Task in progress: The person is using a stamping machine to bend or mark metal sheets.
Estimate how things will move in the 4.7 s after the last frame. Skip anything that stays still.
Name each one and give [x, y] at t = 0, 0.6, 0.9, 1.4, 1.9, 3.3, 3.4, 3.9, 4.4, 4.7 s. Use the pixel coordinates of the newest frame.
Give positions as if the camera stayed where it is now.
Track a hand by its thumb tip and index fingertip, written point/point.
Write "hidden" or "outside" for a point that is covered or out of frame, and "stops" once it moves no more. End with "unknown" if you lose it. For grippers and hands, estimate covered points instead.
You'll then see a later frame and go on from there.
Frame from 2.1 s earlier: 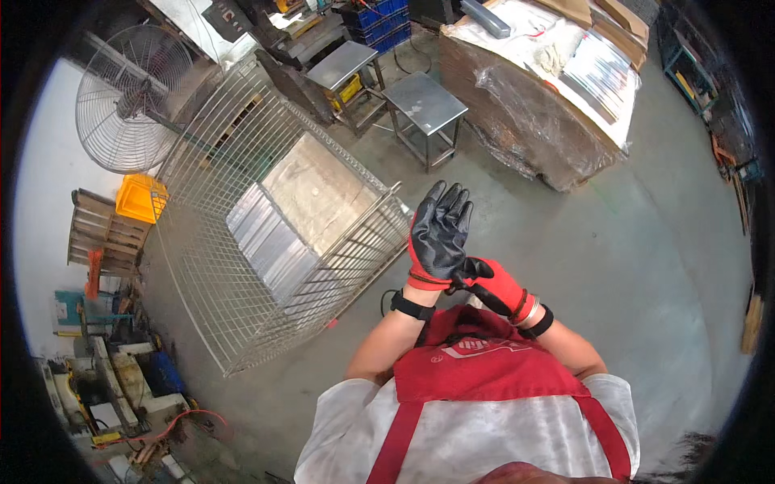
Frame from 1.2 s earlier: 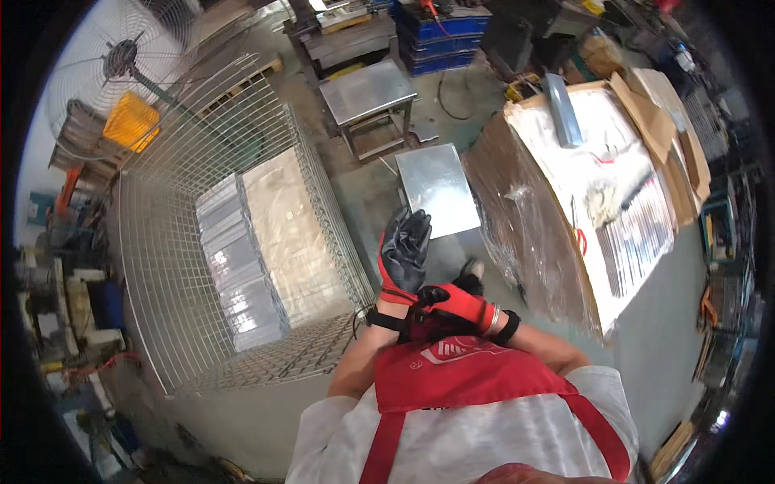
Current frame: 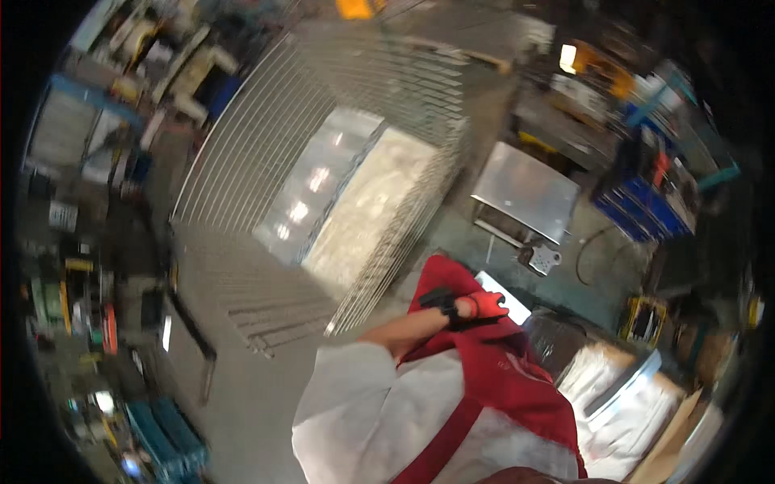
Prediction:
stack of metal strips: [622, 385] [622, 385] [622, 385] [626, 380] [616, 386] [618, 389] [624, 389] [587, 235] [549, 197] [556, 201]
left hand: [507, 312]/[501, 305] [523, 266]/[517, 258] [499, 259]/[500, 250] [486, 258]/[494, 252] [487, 256]/[487, 247] [492, 251]/[491, 237] [506, 248]/[508, 231] [571, 284]/[565, 235] [537, 224]/[524, 196] [526, 218]/[526, 191]
right hand: [515, 334]/[520, 331] [539, 299]/[548, 297] [549, 312]/[560, 310] [637, 380]/[640, 376] [612, 409]/[616, 409] [617, 405]/[614, 396] [623, 409]/[618, 397] [588, 263]/[593, 248] [541, 213]/[559, 210] [577, 235]/[592, 223]

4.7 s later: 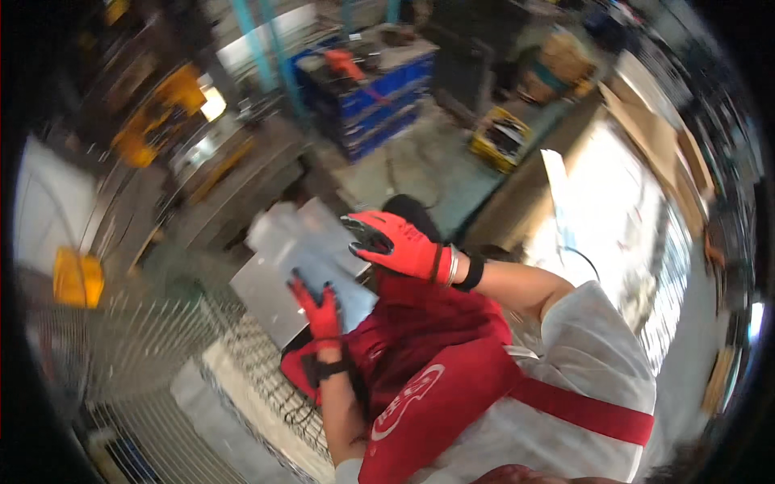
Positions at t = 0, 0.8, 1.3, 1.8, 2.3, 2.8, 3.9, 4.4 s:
stack of metal strips: [312, 264] [292, 287] stops
flat metal strip: [558, 200] [570, 185] [378, 223] [243, 260] [237, 219] [233, 202] stops
left hand: [329, 289]/[296, 276] [333, 283]/[290, 276] [320, 297]/[268, 298] [314, 312]/[281, 291] [274, 258]/[288, 253] [261, 236]/[273, 240] [269, 239]/[282, 243] [269, 240]/[279, 241]
right hand: [368, 254]/[360, 220] [563, 178]/[568, 171] [412, 197]/[402, 192] [277, 233]/[266, 221] [252, 198]/[247, 203] [261, 203]/[259, 209] [260, 207]/[269, 216] [262, 208]/[268, 216]

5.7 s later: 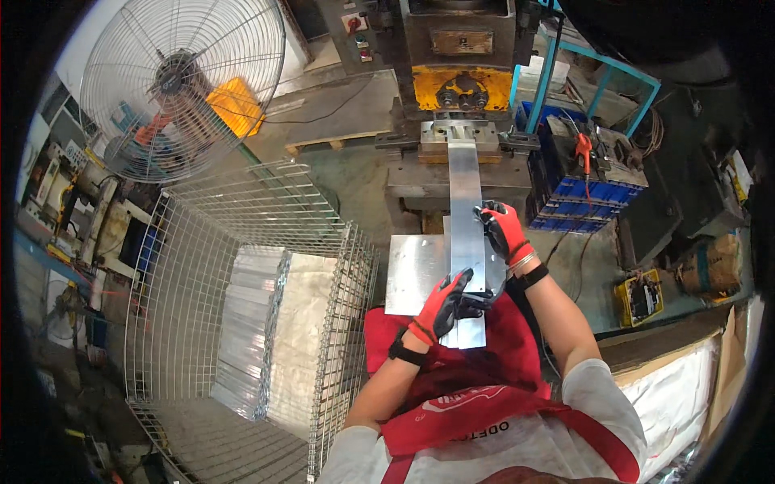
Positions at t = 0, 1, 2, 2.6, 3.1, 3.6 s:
flat metal strip: [466, 215] [464, 197] [465, 194] [463, 193] [464, 192] [460, 210]
left hand: [463, 275]/[473, 276] [461, 248]/[470, 249] [462, 242]/[470, 244] [462, 240]/[470, 244] [464, 241]/[471, 244] [441, 281]/[455, 277]
right hand: [481, 210]/[481, 216] [467, 212]/[465, 217] [470, 205]/[464, 207] [468, 208]/[463, 209] [470, 208]/[464, 209] [485, 223]/[460, 218]

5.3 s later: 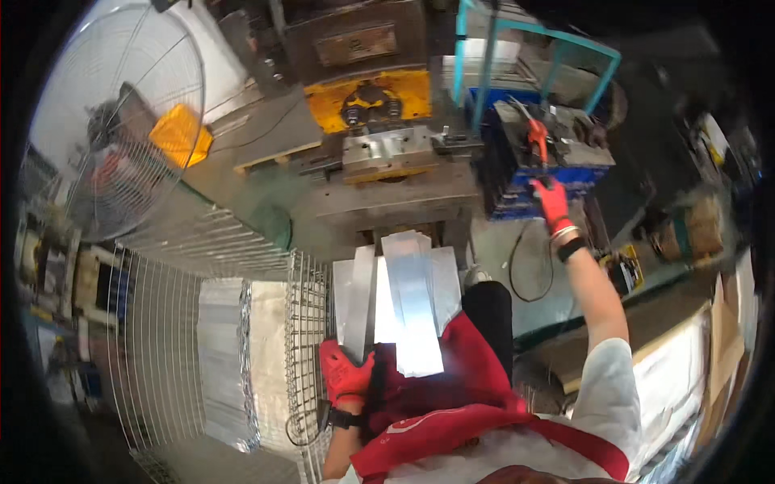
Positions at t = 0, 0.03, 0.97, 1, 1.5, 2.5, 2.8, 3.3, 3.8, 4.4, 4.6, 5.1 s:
orange air blow gun: [536, 134] [536, 134] [573, 141] [575, 143] [481, 226] [415, 194] [422, 194] [405, 206] [401, 249] [538, 191] [553, 142] [539, 136]
left hand: [370, 355]/[334, 343] [372, 357]/[336, 345] [348, 362]/[314, 353] [345, 362]/[313, 353] [437, 360]/[426, 326] unknown
right hand: [534, 183]/[536, 177] [537, 176]/[542, 171] [568, 156]/[560, 151] [575, 162]/[563, 155] [485, 241]/[488, 226] [419, 211]/[442, 194] [425, 207]/[450, 192] [413, 220]/[438, 201] [411, 260]/[432, 239] [548, 203]/[547, 189] [552, 155]/[552, 142] [534, 144]/[541, 135]

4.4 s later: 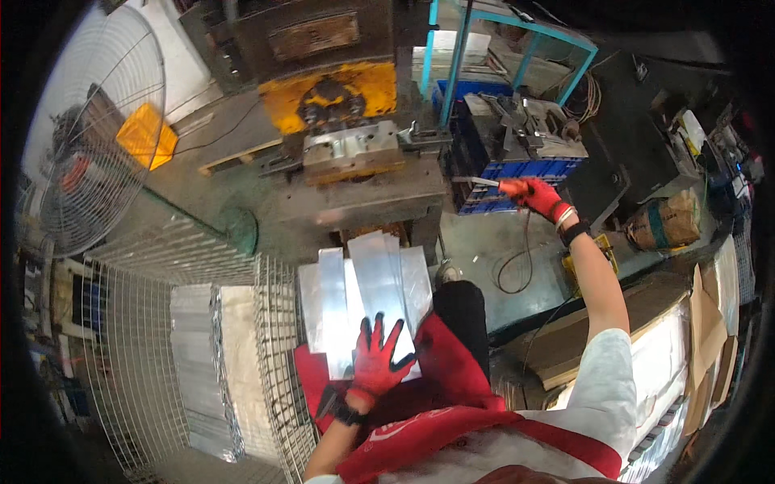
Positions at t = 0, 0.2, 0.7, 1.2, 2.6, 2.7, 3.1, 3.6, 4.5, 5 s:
flat metal strip: hidden hidden hidden hidden [375, 254] [376, 242] [362, 224] [363, 217] stops
orange air blow gun: [511, 188] [526, 137] [511, 130] stops
left hand: [412, 359]/[399, 324] [405, 362]/[389, 326] [404, 363]/[388, 327] [414, 363]/[371, 327] [384, 334]/[400, 329] [383, 320]/[396, 315] [371, 290]/[381, 295] [366, 268]/[383, 277] stops
right hand: [520, 199]/[520, 184] [524, 149]/[524, 136] [505, 137]/[512, 128] [467, 249]/[469, 232] [400, 268]/[397, 258] [393, 263]/[385, 251] [375, 249]/[365, 232] [374, 224]/[365, 222] [371, 226]/[379, 243] [373, 225]/[382, 242]

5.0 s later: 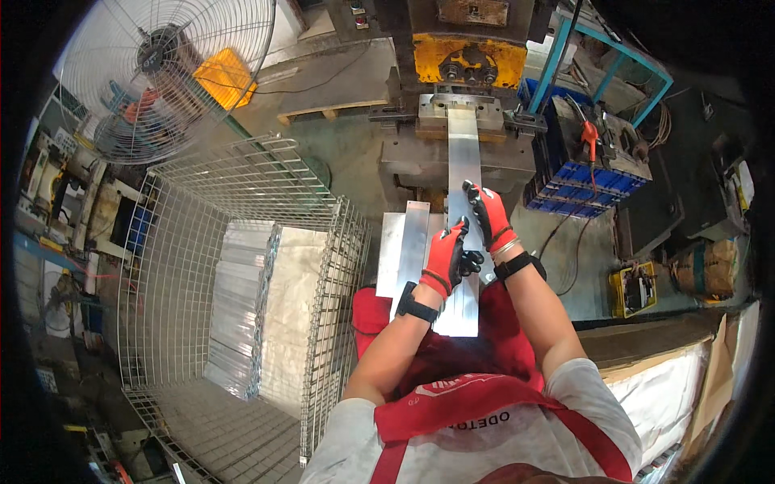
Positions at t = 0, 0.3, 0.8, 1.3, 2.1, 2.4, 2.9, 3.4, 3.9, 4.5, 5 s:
flat metal strip: [464, 173] [464, 173] [464, 172] [457, 195] [467, 197] [461, 177] [462, 177] [463, 176] [463, 172] [473, 191] [448, 254]
left hand: [461, 219]/[467, 231] [461, 217]/[467, 228] [462, 218]/[469, 230] [437, 260]/[439, 252] [451, 260]/[464, 254] [453, 225]/[475, 238] [459, 227]/[472, 232] [460, 224]/[466, 231] [461, 223]/[468, 228] [466, 244]/[474, 250] [451, 315]/[457, 303]
right hand: [470, 184]/[474, 202] [470, 184]/[472, 199] [470, 184]/[471, 199] [475, 204]/[500, 168] [475, 180]/[472, 183] [467, 160]/[470, 169] [469, 166]/[463, 169] [466, 178]/[468, 195] [467, 178]/[465, 190] [488, 197]/[478, 191] [471, 261]/[457, 248]

